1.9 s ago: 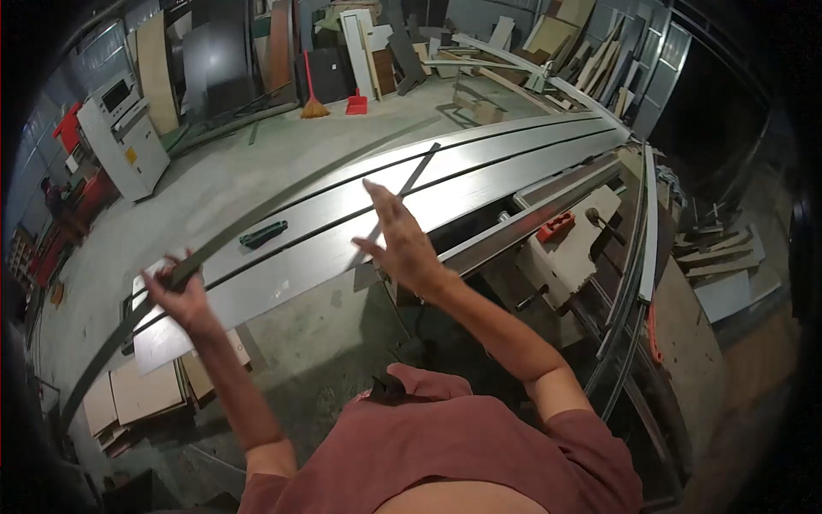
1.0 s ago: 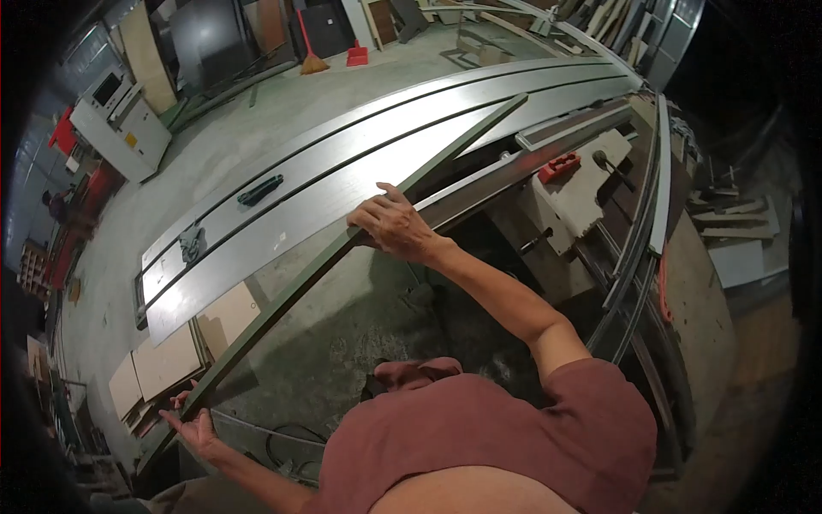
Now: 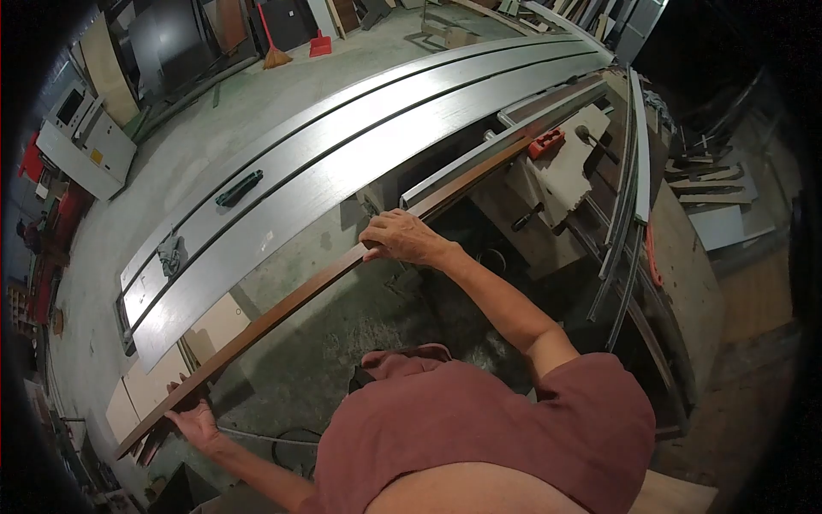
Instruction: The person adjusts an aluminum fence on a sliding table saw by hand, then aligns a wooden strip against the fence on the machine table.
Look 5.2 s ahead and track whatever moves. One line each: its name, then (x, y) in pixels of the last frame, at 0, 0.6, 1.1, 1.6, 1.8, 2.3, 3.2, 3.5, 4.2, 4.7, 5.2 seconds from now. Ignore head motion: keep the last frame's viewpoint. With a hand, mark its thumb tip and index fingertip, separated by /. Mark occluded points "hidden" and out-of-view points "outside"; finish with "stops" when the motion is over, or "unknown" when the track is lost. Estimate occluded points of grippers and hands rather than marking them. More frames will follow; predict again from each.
wooden strip with brown and green faces: (344, 263) (342, 264) (360, 258) (393, 242) (406, 225) (430, 206) (480, 170) (484, 167) (481, 172) (484, 172) (474, 177)
left hand: (162, 410)/(170, 382) (185, 387)/(194, 361) (205, 380)/(214, 357) (219, 379)/(231, 356) (217, 372)/(226, 346) (249, 349)/(259, 320) (358, 263)/(364, 241) (372, 256)/(377, 233) (376, 258)/(380, 233) (388, 247)/(392, 223) (321, 315)/(326, 283)
right hand: (366, 258)/(369, 240) (374, 243)/(379, 231) (374, 249)/(379, 238) (407, 232)/(410, 222) (424, 214)/(426, 204) (461, 180)/(464, 177) (520, 136)/(521, 137) (526, 132)/(527, 134) (528, 119)/(526, 124) (473, 176)/(466, 164) (463, 195)/(460, 184)

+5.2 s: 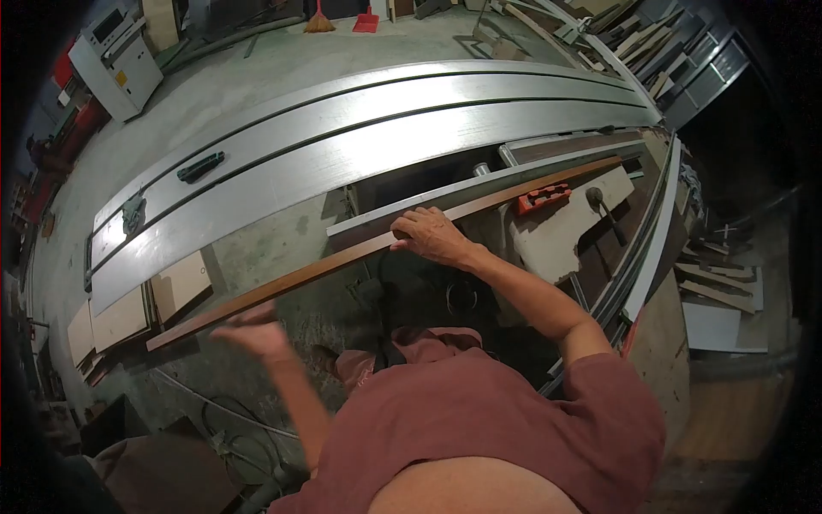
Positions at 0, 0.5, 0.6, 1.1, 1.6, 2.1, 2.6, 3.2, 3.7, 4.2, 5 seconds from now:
wooden strip with brown and green faces: (417, 229) (424, 225) (426, 221) (456, 204) (515, 190) (527, 186) (527, 185) (504, 178) (529, 169) (573, 164) (600, 159)
left hand: (208, 337)/(227, 303) (120, 331)/(131, 318) (122, 322)/(135, 309) (159, 294)/(175, 286) (236, 269)/(251, 261) (277, 255)/(281, 256) (307, 239)/(305, 251) (313, 233)/(324, 240) (334, 258)/(344, 265) (405, 225)/(411, 238) (502, 171)/(517, 195)
right hand: (394, 249)/(398, 232) (394, 248)/(400, 234) (398, 246)/(404, 232) (455, 219)/(464, 206) (511, 189)/(520, 188) (543, 166)/(547, 181) (551, 165)/(553, 170) (458, 224)/(457, 204) (471, 214)/(473, 200) (518, 183)/(524, 186) (575, 160)/(575, 169)

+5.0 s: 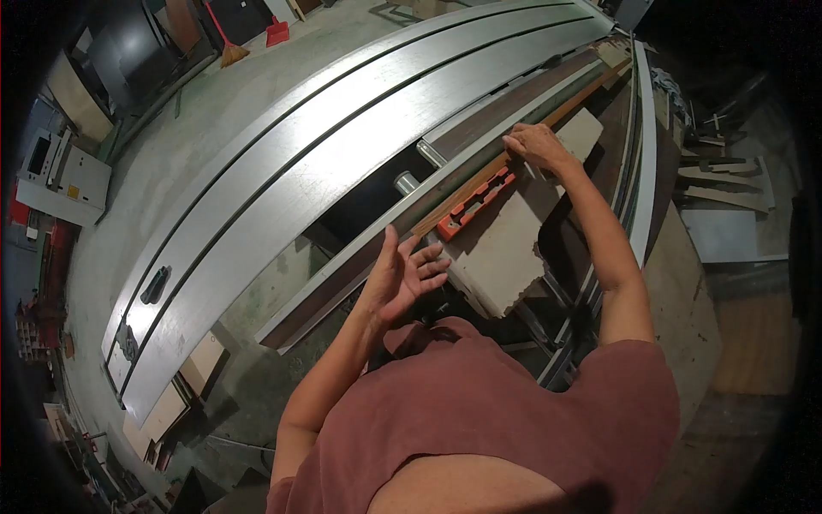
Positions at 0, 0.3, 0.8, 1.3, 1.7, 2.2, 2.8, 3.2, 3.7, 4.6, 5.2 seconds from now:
wooden strip with brown and green faces: (534, 135) (560, 118) (578, 106) (613, 91) (624, 84) (643, 97) (688, 167) (668, 179) stops
long dark grey wooden strip: hidden hidden hidden hidden hidden hidden (618, 267) (618, 267) (612, 263) (624, 249) (588, 202)
left hand: (387, 227)/(426, 235) (412, 190)/(460, 210) (431, 166)/(482, 188) (469, 140)/(510, 163) (484, 133)/(530, 154) (517, 156)/(536, 186) (418, 223)/(462, 229) (401, 245)/(438, 244) (358, 273)/(398, 266) (390, 274)/(424, 272) (405, 285)/(422, 276)
right hand: (506, 139)/(513, 146) (524, 126)/(529, 137) (533, 120)/(539, 128) (552, 115)/(552, 112) (548, 107)/(557, 104) (579, 125)/(597, 119) (605, 225)/(622, 208) (607, 223)/(621, 215) (611, 232)/(618, 238) (624, 214)/(627, 221) (599, 147)/(584, 156)

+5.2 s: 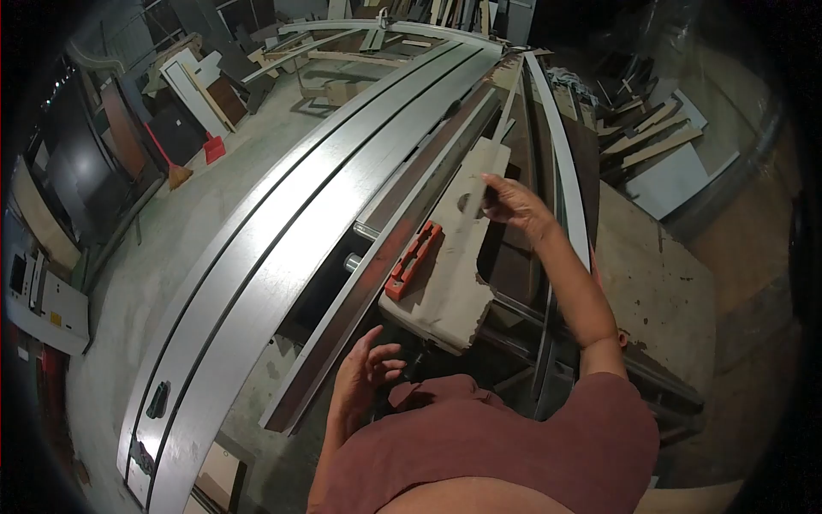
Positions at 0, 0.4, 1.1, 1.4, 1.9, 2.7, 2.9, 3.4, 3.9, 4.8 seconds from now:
long dark grey wooden strip: (470, 218) (339, 266) (207, 390) (210, 438) (205, 472) (178, 509) (181, 506) (259, 409) (229, 439) (230, 504)
left hand: (363, 340)/(379, 331) (387, 274)/(371, 248) (159, 442)/(171, 418) (175, 472)/(188, 448) (184, 506)/(191, 484) outside outside outside outside unknown
right hand: (485, 171)/(478, 184) (307, 308)/(312, 321) (437, 214)/(424, 173) (412, 199)/(395, 177) (372, 221)/(354, 218) (201, 490)/(166, 482) (224, 468)/(179, 452) (278, 400)/(245, 376) (248, 393)/(224, 392) (245, 499)/(225, 497)

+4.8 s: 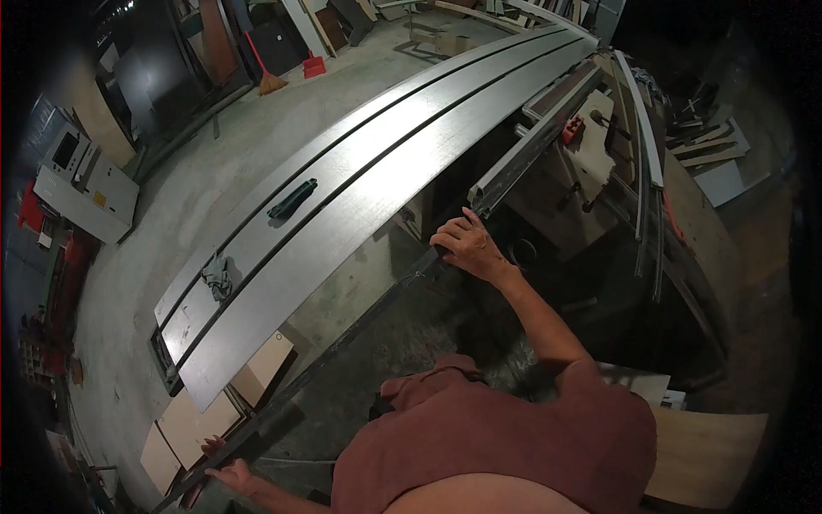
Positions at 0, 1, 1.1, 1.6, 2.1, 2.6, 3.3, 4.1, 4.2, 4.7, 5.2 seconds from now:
long dark grey wooden strip: (417, 270) (438, 269) (440, 269) (455, 256) (468, 237) (484, 217) (499, 195) (519, 176) (530, 163) (537, 157) (501, 198)
left hand: (204, 474)/(202, 444) (225, 478)/(223, 455) (228, 483)/(221, 457) (239, 466)/(234, 437) (264, 442)/(260, 412) (292, 422)/(290, 389) (305, 395)/(305, 361) (336, 373)/(336, 338) (351, 365)/(351, 327) (393, 318)/(398, 285) (447, 268)/(443, 242)
right hand: (447, 256)/(437, 241) (452, 268)/(451, 247) (453, 268)/(452, 248) (471, 251)/(471, 233) (492, 206)/(493, 203) (512, 177)/(512, 177) (525, 164)/(525, 162) (541, 143)/(545, 142) (547, 135)/(549, 135) (556, 120)/(561, 121) (563, 108)/(568, 109)

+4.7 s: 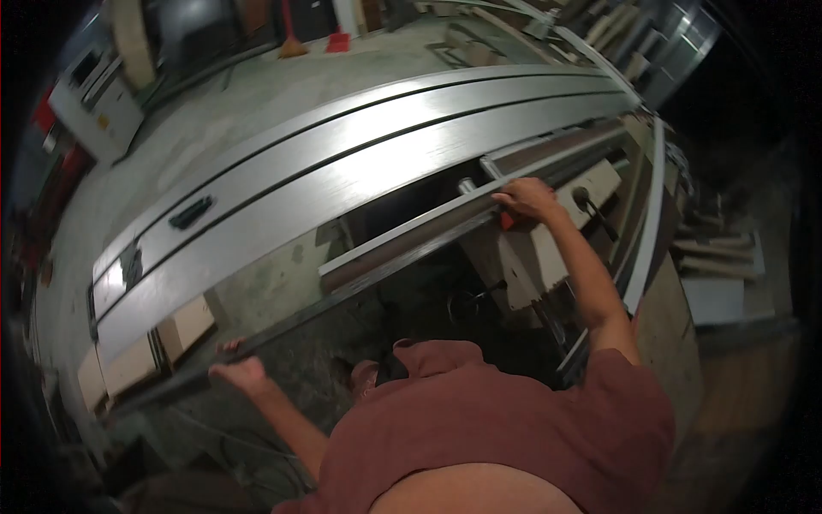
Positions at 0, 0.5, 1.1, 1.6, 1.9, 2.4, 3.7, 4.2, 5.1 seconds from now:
long dark grey wooden strip: (424, 251) (350, 292) (284, 326) (278, 334) (303, 314) (318, 306) (333, 294) (352, 284) (429, 247)
left hand: (205, 371)/(217, 343) (239, 357)/(251, 327) (254, 353)/(264, 317) (157, 443)/(170, 422) (112, 444)/(123, 422) (97, 411)/(99, 396) (129, 391)/(133, 376) (157, 382)/(166, 365) (237, 354)/(248, 341)
right hand: (496, 197)/(508, 197) (525, 177)/(535, 180) (314, 324)/(296, 299) (330, 320)/(323, 301) (323, 319)/(327, 296) (323, 315)/(328, 293) (427, 246)/(431, 233) (472, 215)/(487, 211) (538, 173)/(547, 172)

